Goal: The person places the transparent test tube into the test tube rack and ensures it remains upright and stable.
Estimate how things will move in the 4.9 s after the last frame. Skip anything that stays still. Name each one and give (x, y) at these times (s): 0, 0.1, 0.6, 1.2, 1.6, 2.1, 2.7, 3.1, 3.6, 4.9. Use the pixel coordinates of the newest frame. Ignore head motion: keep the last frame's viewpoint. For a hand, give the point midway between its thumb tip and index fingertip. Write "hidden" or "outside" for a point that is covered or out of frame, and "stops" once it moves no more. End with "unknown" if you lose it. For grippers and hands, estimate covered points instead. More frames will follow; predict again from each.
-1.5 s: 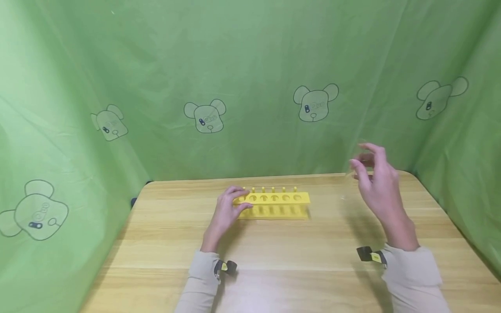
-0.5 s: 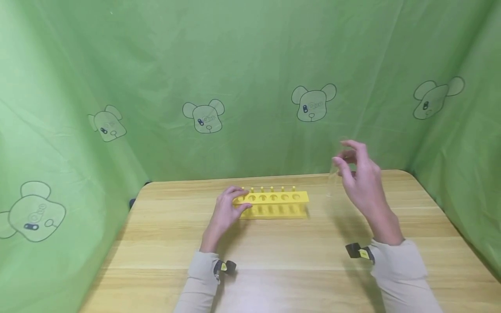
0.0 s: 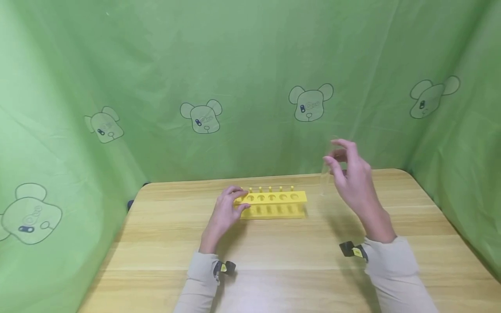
transparent test tube: (327, 167) (325, 167) (316, 165) (308, 165) (305, 165) (302, 166) (297, 167) (295, 167) (291, 167) (283, 167)
right hand: (340, 150) (338, 150) (329, 148) (321, 149) (317, 150) (315, 152) (309, 153) (306, 153) (302, 154) (293, 155)

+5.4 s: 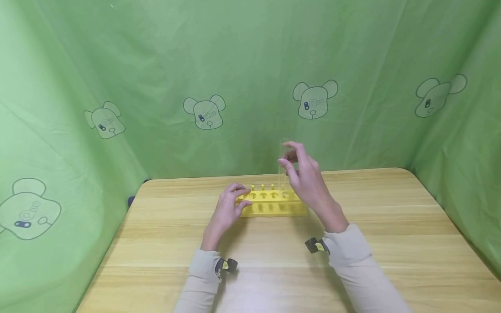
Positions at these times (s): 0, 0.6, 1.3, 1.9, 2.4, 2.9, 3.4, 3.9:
transparent test tube: (283, 164) (278, 165) (271, 166) (266, 167) (264, 167) (263, 168) (262, 171) (262, 173)
right hand: (293, 153) (288, 153) (281, 154) (278, 156) (275, 156) (274, 157) (273, 159) (273, 162)

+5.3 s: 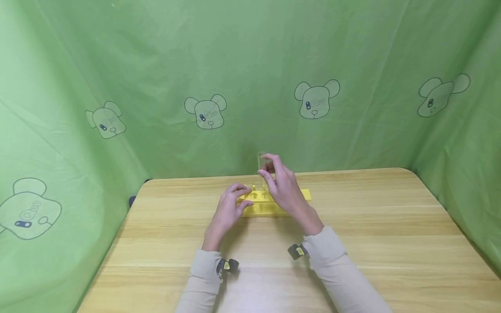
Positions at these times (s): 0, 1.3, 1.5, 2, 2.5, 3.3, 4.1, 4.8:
transparent test tube: (262, 177) (263, 180) (263, 181) (263, 182) (263, 183) (264, 184) stops
right hand: (273, 164) (273, 169) (273, 169) (273, 170) (274, 171) stops

